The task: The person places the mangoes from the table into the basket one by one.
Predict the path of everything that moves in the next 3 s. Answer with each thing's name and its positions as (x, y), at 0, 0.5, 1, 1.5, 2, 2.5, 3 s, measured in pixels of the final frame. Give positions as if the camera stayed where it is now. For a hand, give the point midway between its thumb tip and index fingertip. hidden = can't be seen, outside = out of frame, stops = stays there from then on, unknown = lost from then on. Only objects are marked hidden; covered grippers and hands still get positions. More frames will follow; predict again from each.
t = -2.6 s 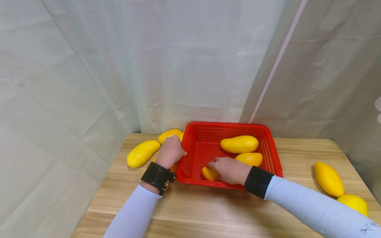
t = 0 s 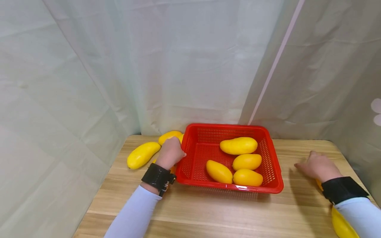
small yellow mango: (323, 182) (323, 182) (320, 177) (310, 172) (299, 150) (286, 133) hidden
right hand: (300, 163) (304, 172) (309, 173) (300, 170) (291, 152) (278, 134) unknown

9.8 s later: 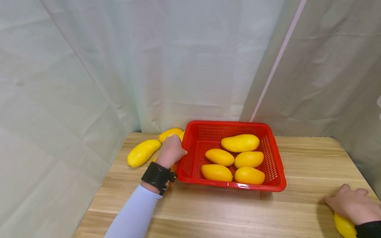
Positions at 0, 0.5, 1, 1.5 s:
long yellow mango: (343, 218) (342, 216) (332, 204) (322, 185)

